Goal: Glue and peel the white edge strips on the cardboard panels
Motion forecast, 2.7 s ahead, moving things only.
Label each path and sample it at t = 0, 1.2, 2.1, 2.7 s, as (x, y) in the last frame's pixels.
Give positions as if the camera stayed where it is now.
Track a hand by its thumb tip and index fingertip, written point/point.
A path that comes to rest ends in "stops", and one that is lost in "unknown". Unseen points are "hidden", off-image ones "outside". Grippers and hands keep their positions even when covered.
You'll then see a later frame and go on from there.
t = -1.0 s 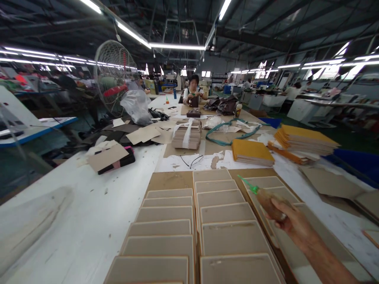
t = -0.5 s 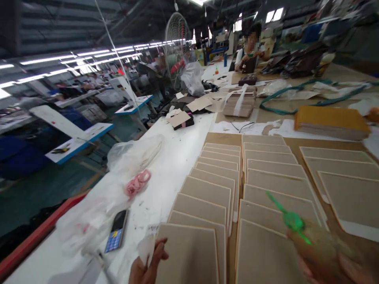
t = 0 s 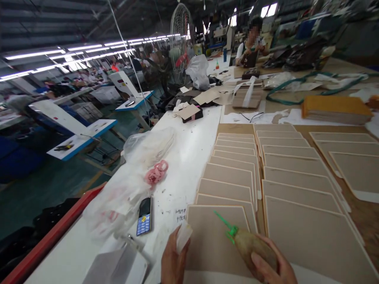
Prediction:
glue squeeze bottle with green nozzle: hidden (225, 240) (285, 258) (227, 220)
white paper strip: (184, 236) (201, 246) (200, 244) (202, 248)
left hand: (184, 238)/(182, 226) (191, 249)/(196, 231) (190, 246)/(196, 230) (186, 255)/(196, 231)

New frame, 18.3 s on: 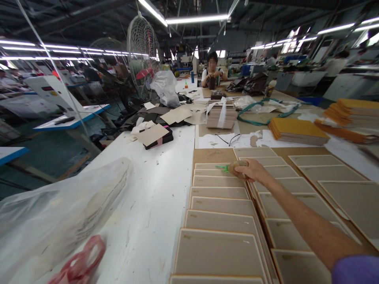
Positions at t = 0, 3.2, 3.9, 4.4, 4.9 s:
glue squeeze bottle with green nozzle: (238, 168) hidden outside stops

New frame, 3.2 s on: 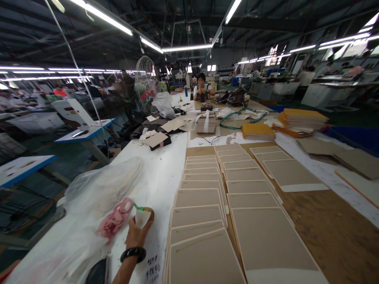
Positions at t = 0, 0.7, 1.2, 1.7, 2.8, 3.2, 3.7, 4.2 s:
white paper strip: hidden (121, 244) (116, 259) (147, 251) (237, 266) (213, 279) (215, 281) (214, 276)

